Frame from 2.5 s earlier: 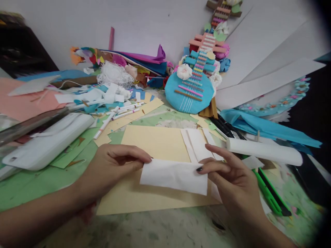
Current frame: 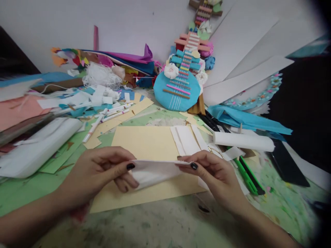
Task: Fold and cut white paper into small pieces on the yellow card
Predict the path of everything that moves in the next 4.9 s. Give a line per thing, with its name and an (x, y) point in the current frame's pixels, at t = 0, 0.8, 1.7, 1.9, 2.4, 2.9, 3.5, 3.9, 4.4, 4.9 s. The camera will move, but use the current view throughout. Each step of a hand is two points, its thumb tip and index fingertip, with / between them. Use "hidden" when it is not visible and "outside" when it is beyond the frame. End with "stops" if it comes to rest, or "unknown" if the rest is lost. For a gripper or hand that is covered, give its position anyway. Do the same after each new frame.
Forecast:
white paper sheet: (157, 172) (160, 179) (159, 174) (160, 172) (161, 175) (161, 175) (161, 173) stops
left hand: (134, 164)/(136, 168) (144, 179)/(137, 185) (144, 175)/(138, 172) (142, 174)/(134, 169) (139, 181)/(139, 179) (137, 180)/(141, 180) (139, 177)/(142, 179) (140, 178)/(142, 178) (139, 177)/(141, 179) (138, 176)/(141, 175)
right hand: (193, 165)/(188, 166) (184, 172)/(181, 172) (181, 174)/(181, 175) (181, 172)/(181, 172) (181, 172)/(180, 173) (184, 173)/(180, 172) stops

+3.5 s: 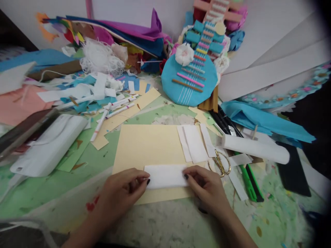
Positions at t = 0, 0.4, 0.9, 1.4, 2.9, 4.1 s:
left hand: (145, 181)/(148, 181) (147, 181)/(148, 179) (146, 180)/(148, 180) (145, 179)/(148, 178) (156, 188)/(158, 183) (160, 213)/(165, 181)
right hand: (189, 178)/(184, 176) (188, 177)/(184, 175) (188, 177)/(183, 174) (189, 176)/(183, 174) (189, 179)/(183, 178) (161, 213)/(165, 181)

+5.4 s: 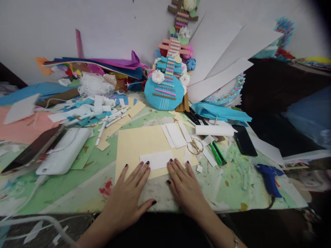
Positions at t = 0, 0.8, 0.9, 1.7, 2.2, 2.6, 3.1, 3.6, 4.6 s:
white paper sheet: (157, 161) (155, 163) (156, 161) (156, 162) (162, 165) (161, 171) (150, 124) (141, 121) (143, 128)
gold-handled scissors: (194, 144) (194, 144) (194, 144) (194, 144) (194, 144) (193, 142) (207, 139) (205, 120) (164, 148)
left hand: (153, 198)/(153, 169) (158, 199)/(157, 165) (154, 203)/(154, 167) (144, 205)/(147, 174) (157, 171)/(155, 160) (154, 173)/(155, 166) (155, 126)/(155, 125) (145, 121)/(146, 119) (144, 125)/(146, 124)
right hand: (171, 180)/(167, 164) (157, 180)/(157, 160) (161, 179)/(162, 159) (170, 176)/(169, 158) (196, 144)/(195, 143) (195, 146)/(195, 139) (202, 140)/(203, 133) (218, 114)/(187, 121) (173, 144)/(157, 155)

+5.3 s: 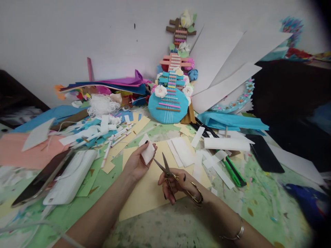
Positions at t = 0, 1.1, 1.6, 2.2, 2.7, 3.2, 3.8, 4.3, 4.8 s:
white paper sheet: (147, 149) (149, 152) (149, 149) (153, 149) (153, 151) (153, 150) (151, 149) (155, 152) (157, 155)
gold-handled scissors: (170, 177) (172, 179) (174, 176) (176, 171) (176, 171) (175, 172) (172, 173) (175, 174) (176, 174)
left hand: (149, 145)/(151, 143) (150, 146)/(152, 145) (150, 146)/(151, 144) (157, 148)/(157, 148) (161, 153)/(159, 150) (160, 152)/(158, 149) (159, 152)/(157, 149) (162, 157)/(162, 153) (166, 160)/(164, 155)
right hand: (182, 174)/(161, 185) (183, 179)/(159, 186) (181, 174)/(162, 181) (181, 175)/(170, 168) (184, 175)/(170, 169) (185, 178)/(172, 169) (175, 179)/(171, 170) (181, 177)/(172, 172) (180, 175)/(173, 166)

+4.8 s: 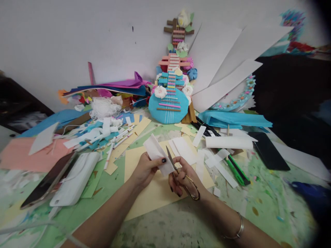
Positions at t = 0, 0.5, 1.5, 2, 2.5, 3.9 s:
white paper sheet: (158, 156) (158, 156) (161, 156) (158, 160) (158, 163) (163, 168)
left hand: (167, 160)/(165, 155) (167, 161)/(166, 155) (169, 165)/(168, 157) (156, 151)/(158, 150) (160, 152)/(159, 153) (165, 155)/(163, 156)
right hand: (181, 174)/(174, 166) (182, 174)/(175, 167) (183, 176)/(175, 164) (185, 179)/(170, 167) (178, 181)/(168, 167) (180, 174)/(173, 167)

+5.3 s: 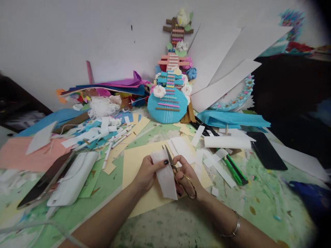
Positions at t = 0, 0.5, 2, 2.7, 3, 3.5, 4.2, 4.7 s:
white paper sheet: (165, 174) (165, 174) (137, 155) (133, 166) stops
gold-handled scissors: (175, 170) (176, 170) (197, 147) (198, 146) (193, 153) (189, 161) (190, 158) (191, 156)
folded white paper strip: (183, 149) (183, 149) (183, 149) (183, 155) (179, 157) (174, 162) (171, 159) (171, 161)
left hand: (169, 161)/(167, 161) (169, 162)/(168, 160) (156, 147)/(159, 143) (180, 147)/(181, 149) (178, 150)/(181, 152) (180, 158)/(181, 160) (160, 144)/(159, 148) (180, 155)/(177, 150)
right hand: (180, 174)/(175, 166) (181, 173)/(175, 165) (193, 146)/(196, 144) (190, 152)/(198, 142) (189, 155)/(194, 148) (184, 159)/(186, 154) (185, 158)/(189, 152) (183, 158)/(189, 150)

